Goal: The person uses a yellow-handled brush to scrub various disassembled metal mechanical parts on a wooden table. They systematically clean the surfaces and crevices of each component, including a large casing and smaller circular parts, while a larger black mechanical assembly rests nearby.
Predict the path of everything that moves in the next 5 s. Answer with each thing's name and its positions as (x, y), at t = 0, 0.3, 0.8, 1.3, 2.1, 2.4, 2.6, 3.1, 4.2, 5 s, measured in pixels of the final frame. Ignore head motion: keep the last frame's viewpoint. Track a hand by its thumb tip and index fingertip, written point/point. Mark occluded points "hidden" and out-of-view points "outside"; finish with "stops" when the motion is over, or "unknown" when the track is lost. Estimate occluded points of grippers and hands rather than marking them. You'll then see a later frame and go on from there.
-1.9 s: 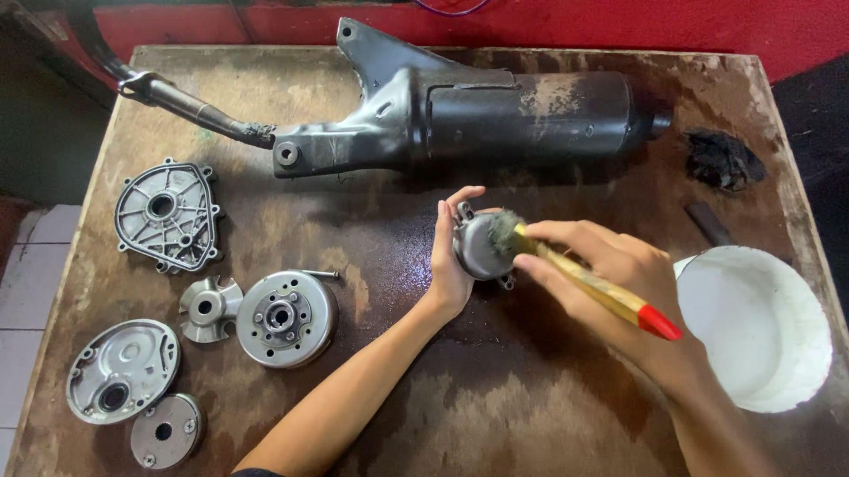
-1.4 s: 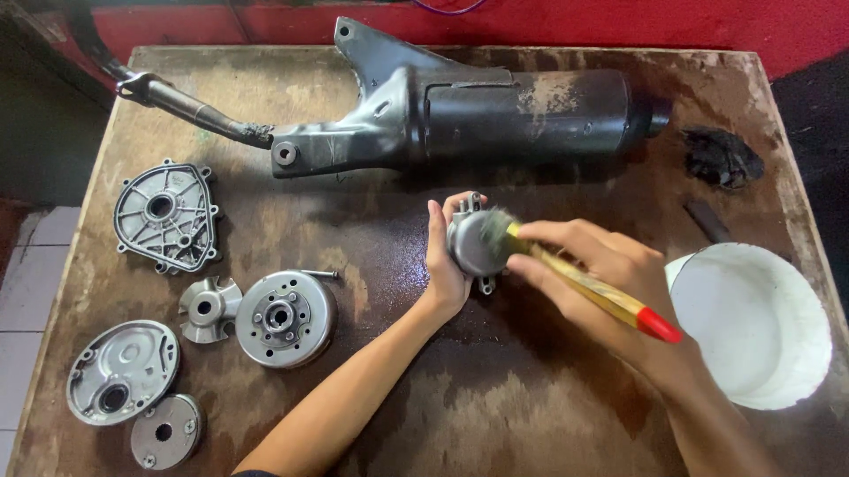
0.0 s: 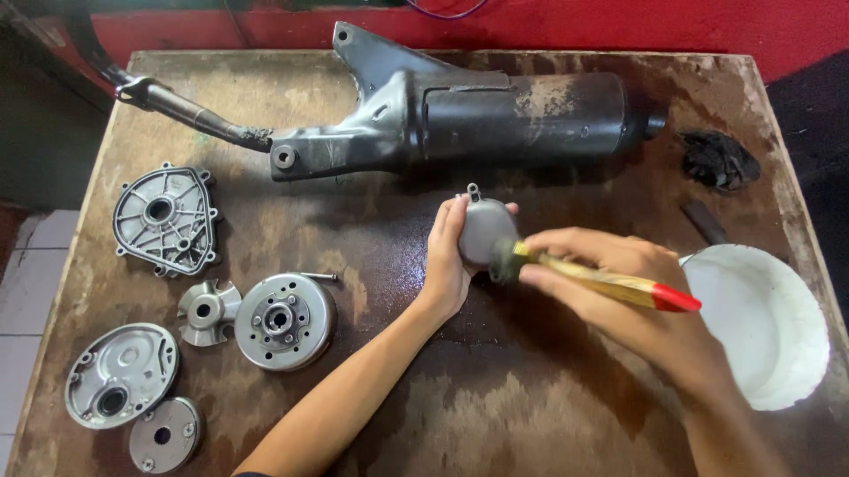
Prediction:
yellow-handled brush with red tip: (594, 278) (595, 281) (603, 291) (556, 305) (599, 276) (611, 271) (575, 284) (578, 298) (781, 285) (561, 273)
small round metal cap with two mounting ears: (487, 233) (469, 232) (483, 243) (498, 247) (488, 245) (501, 237) (499, 248) (491, 247) (476, 239) (485, 248)
left hand: (454, 196)/(476, 199) (438, 199)/(474, 203) (445, 203)/(482, 200) (444, 205)/(504, 218) (460, 206)/(513, 215) (472, 211)/(507, 197) (477, 221)/(515, 203) (461, 213)/(502, 207) (452, 205)/(488, 193) (459, 218)/(488, 197)
right hand: (530, 269)/(532, 241) (529, 264)/(538, 229) (524, 275)/(531, 242) (493, 295)/(493, 267) (533, 258)/(535, 232) (539, 244)/(548, 222) (515, 268)/(515, 247) (512, 264)/(520, 243) (736, 276)/(740, 271) (501, 246)/(504, 232)

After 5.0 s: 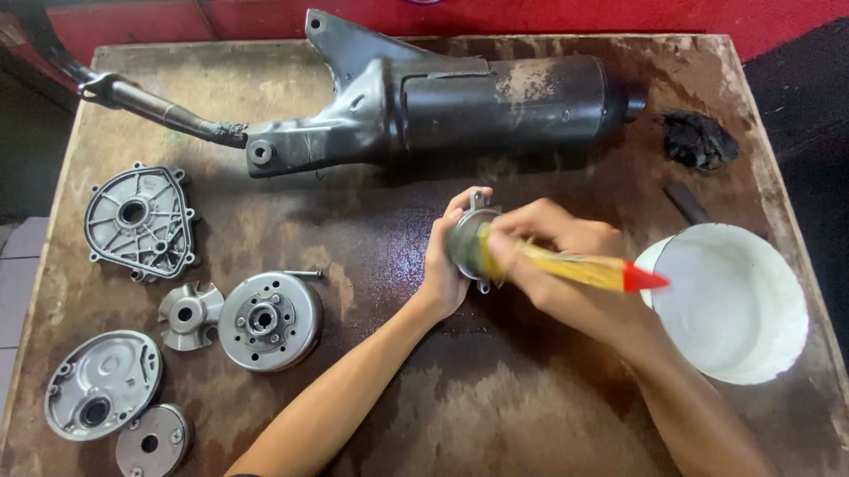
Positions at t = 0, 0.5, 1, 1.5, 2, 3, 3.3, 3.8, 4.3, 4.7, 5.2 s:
yellow-handled brush with red tip: (557, 265) (571, 275) (571, 297) (589, 287) (603, 290) (572, 299) (572, 293) (577, 290) (576, 292) (583, 300) (574, 306)
small round metal cap with two mounting ears: (479, 242) (482, 248) (485, 247) (475, 251) (472, 246) (489, 256) (488, 255) (492, 255) (490, 254) stops
left hand: (453, 213)/(480, 191) (457, 217)/(486, 194) (461, 219)/(492, 198) (448, 219)/(484, 199) (441, 214)/(477, 191) (463, 220)/(499, 200) stops
right hand: (497, 240)/(499, 227) (505, 253)/(508, 238) (509, 278)/(511, 256) (529, 255)/(539, 236) (537, 256)/(545, 246) (519, 258)/(531, 234) (519, 263)/(532, 239) (522, 265)/(534, 235) (525, 261)/(538, 229) (514, 290)/(512, 254) (507, 299)/(506, 263)

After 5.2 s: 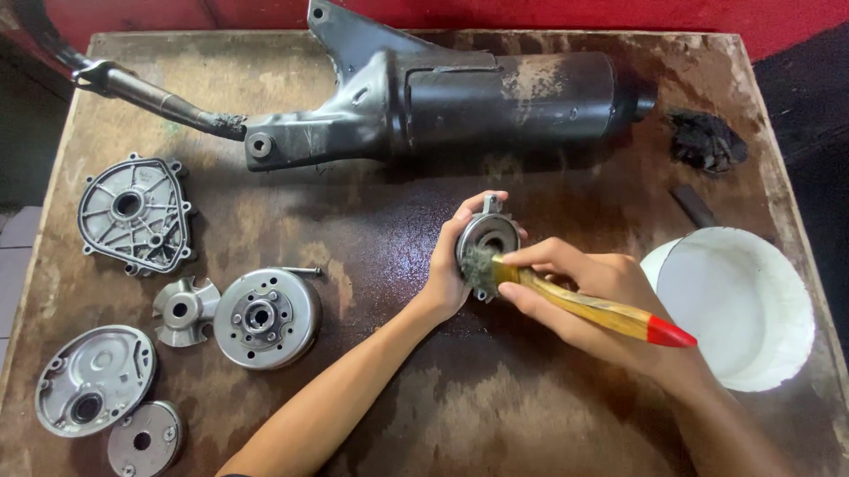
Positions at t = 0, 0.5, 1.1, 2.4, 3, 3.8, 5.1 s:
yellow-handled brush with red tip: (578, 303) (586, 304) (588, 299) (582, 296) (586, 289) (613, 277) (355, 204)
small round metal cap with two mounting ears: (487, 246) (487, 247) (491, 249) (488, 244) (484, 236) (486, 238) (271, 218)
left hand: (462, 211)/(502, 194) (463, 214)/(501, 194) (469, 212)/(509, 196) (462, 210)/(498, 189) (452, 208)/(485, 174) (445, 199)/(478, 172) (263, 199)/(248, 179)
right hand: (510, 295)/(510, 259) (512, 288)/(512, 250) (516, 293)/(512, 259) (522, 261)/(529, 239) (534, 254)/(542, 238) (553, 241)/(558, 228) (310, 196)/(316, 186)

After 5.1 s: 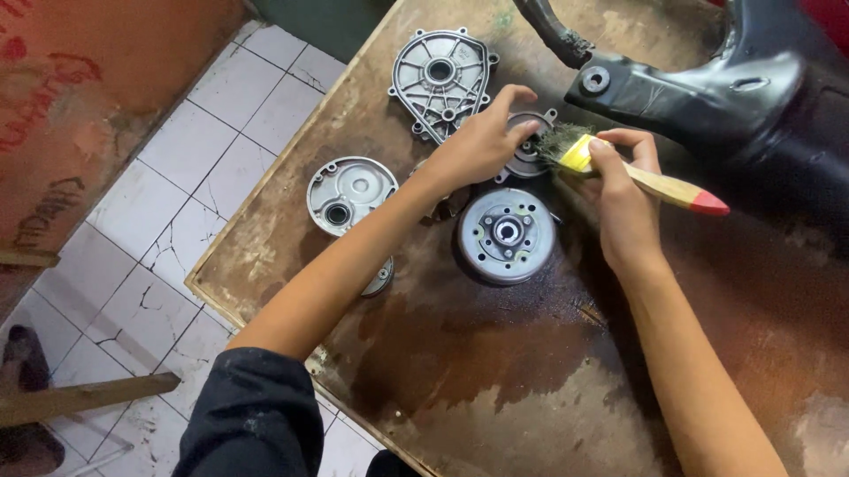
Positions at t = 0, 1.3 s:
yellow-handled brush with red tip: (634, 176) (584, 52)
ribbed metal gear casing cover: (442, 83) (483, 33)
left hand: (538, 123)/(529, 96) (483, 31)/(474, 39)
right hand: (597, 144)/(603, 138) (543, 27)/(535, 32)

